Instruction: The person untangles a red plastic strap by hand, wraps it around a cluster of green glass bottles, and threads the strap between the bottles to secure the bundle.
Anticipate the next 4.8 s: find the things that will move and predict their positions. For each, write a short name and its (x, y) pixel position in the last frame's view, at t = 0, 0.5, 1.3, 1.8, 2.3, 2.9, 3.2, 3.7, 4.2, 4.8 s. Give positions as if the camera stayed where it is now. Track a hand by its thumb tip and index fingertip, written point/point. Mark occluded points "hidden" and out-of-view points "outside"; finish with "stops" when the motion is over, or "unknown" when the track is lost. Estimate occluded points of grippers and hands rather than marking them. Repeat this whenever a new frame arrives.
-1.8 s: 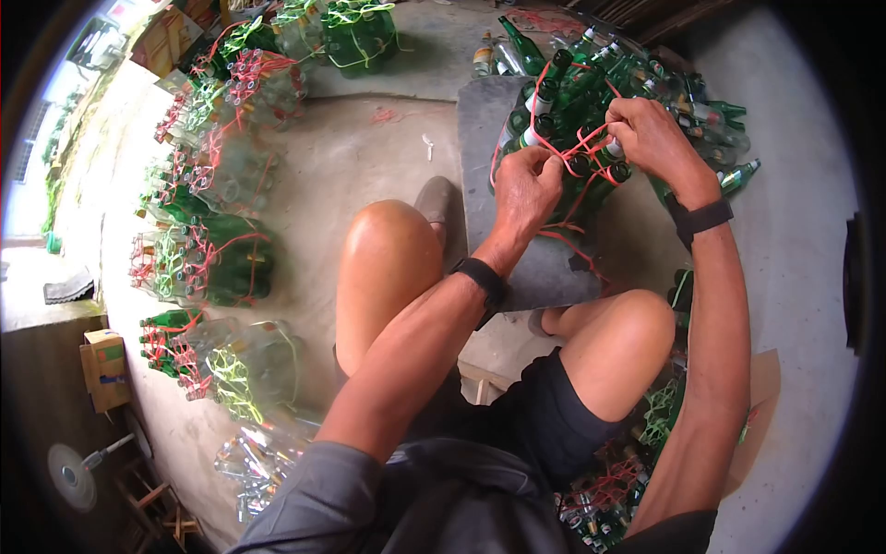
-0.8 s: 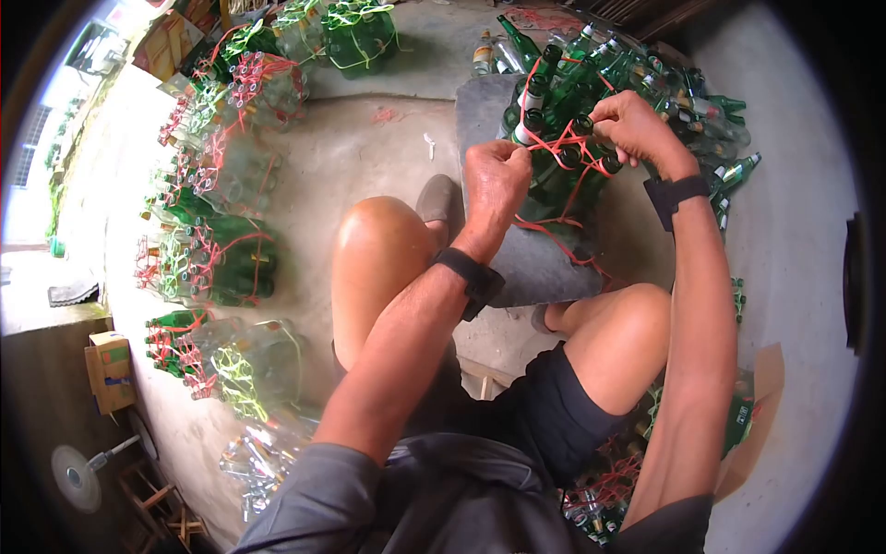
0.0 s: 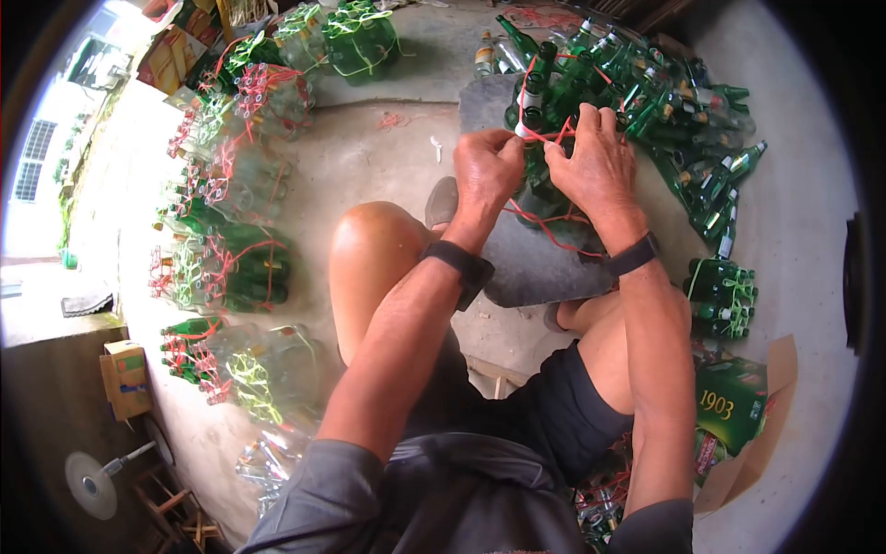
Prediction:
red plastic strap: (543, 137) (547, 135) (549, 134) (546, 134) (553, 139) (588, 159) (586, 158) (575, 164) (555, 172) (548, 169)
cluster of green glass bottles: (554, 138) (560, 138) (569, 133) (561, 139) (561, 142) (559, 144) (552, 145) (544, 149) (538, 150) (535, 146)
left hand: (517, 139)/(515, 140) (516, 127)/(518, 126) (535, 100)/(535, 100) (521, 105)/(517, 105) (518, 107)/(514, 126) (559, 167)/(557, 170) (567, 179)/(564, 178) (561, 187)/(564, 178) (555, 184)/(559, 178) (555, 181)/(552, 178)
right hand: (557, 142)/(585, 121) (562, 139)/(581, 122) (556, 145)/(578, 123) (566, 160)/(584, 122) (606, 164)/(615, 138) (630, 144)/(624, 119) (627, 138)/(619, 110) (621, 138)/(612, 125) (595, 153)/(590, 136) (599, 147)/(585, 138)

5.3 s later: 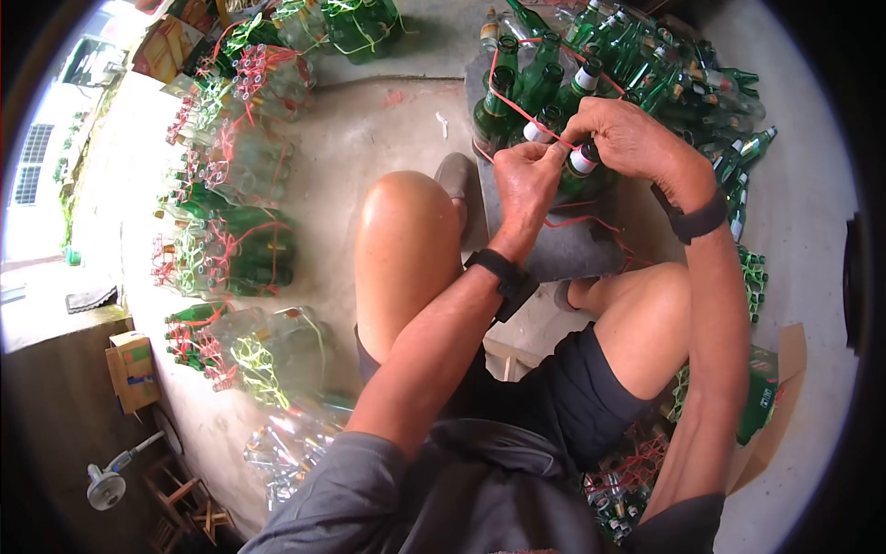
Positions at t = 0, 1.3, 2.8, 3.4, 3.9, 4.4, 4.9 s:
red plastic strap: (556, 137) (556, 132) (579, 138) (571, 138) (567, 136) (564, 134) (577, 129)
cluster of green glass bottles: (543, 116) (541, 115) (549, 111) (551, 115) (552, 116) (553, 117) (571, 117)
left hand: (564, 144)/(557, 155) (559, 140)/(557, 165) (569, 144)/(574, 152) (556, 144)/(556, 150) (554, 146)/(553, 150) (546, 149)/(542, 152) (554, 128)/(550, 132)
right hand: (591, 140)/(572, 137) (596, 139)/(583, 133) (599, 88)/(599, 97) (608, 90)/(604, 94) (575, 145)/(604, 96) (586, 134)/(607, 100) (583, 134)/(608, 101)

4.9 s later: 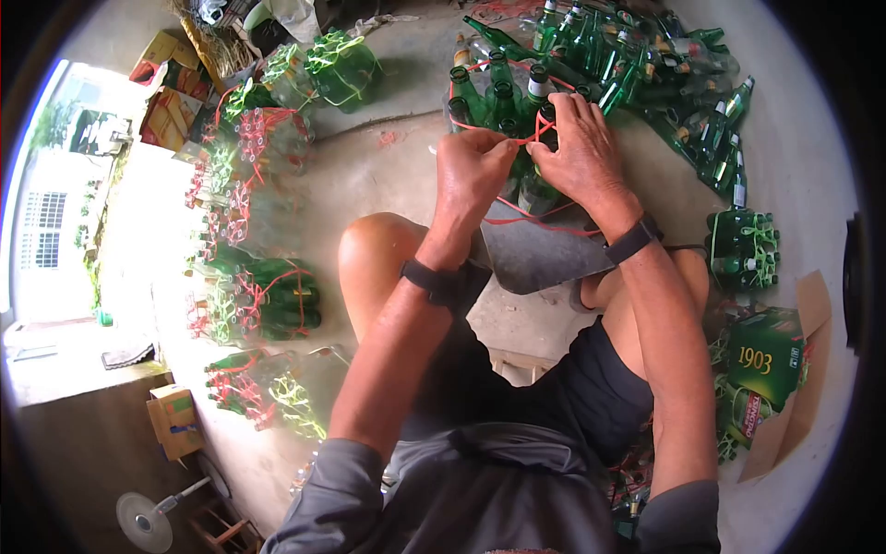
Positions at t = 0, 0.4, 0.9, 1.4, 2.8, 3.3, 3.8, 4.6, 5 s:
red plastic strap: (530, 137) (529, 134) (524, 135) (525, 140) (529, 140) (530, 141) (528, 143) (538, 172) (534, 173)
cluster of green glass bottles: (523, 127) (533, 129) (525, 131) (523, 135) (519, 138) (516, 135) (512, 137) (516, 151) (514, 150)
left hand: (508, 142)/(508, 146) (511, 103)/(513, 104) (506, 105)/(501, 106) (501, 112)/(491, 117) (487, 135)/(480, 133) (483, 135)/(494, 144) (490, 141)/(506, 148) (529, 179)/(535, 165) (529, 178)/(532, 161)
right hand: (540, 140)/(555, 102) (544, 143)/(556, 113) (541, 143)/(553, 116) (544, 148)/(552, 104) (540, 148)/(552, 103) (551, 169)/(575, 115) (553, 168)/(572, 111) (583, 154)/(570, 111) (582, 154)/(571, 111)

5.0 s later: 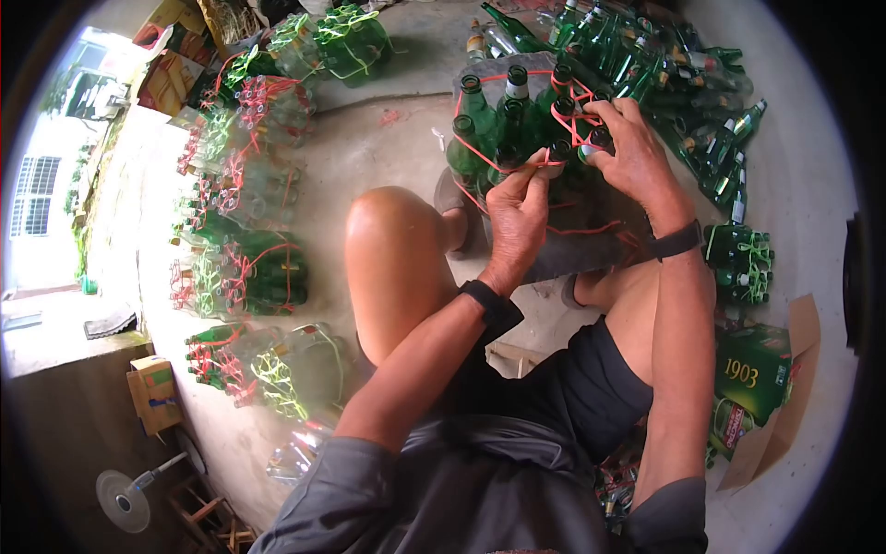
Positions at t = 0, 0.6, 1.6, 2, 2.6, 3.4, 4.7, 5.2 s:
red plastic strap: (548, 163) (524, 168) (513, 168) (519, 165) (535, 161) (533, 148) (530, 157) (528, 159)
cluster of green glass bottles: (530, 138) (522, 141) (512, 139) (511, 137) (509, 137) stops
left hand: (543, 168)/(548, 151) (533, 174)/(541, 175) (528, 180)/(536, 195) (537, 180)/(543, 193) (536, 176)/(547, 188) (534, 171)/(549, 182) (535, 167)/(553, 168) (534, 168)/(554, 169)
right hand: (597, 150)/(592, 107) (561, 153)/(542, 145) (547, 162)/(549, 166) (552, 146)/(548, 142) (568, 110)/(571, 104) (535, 89)/(523, 84) (511, 100)/(500, 99) (515, 104)/(500, 103)

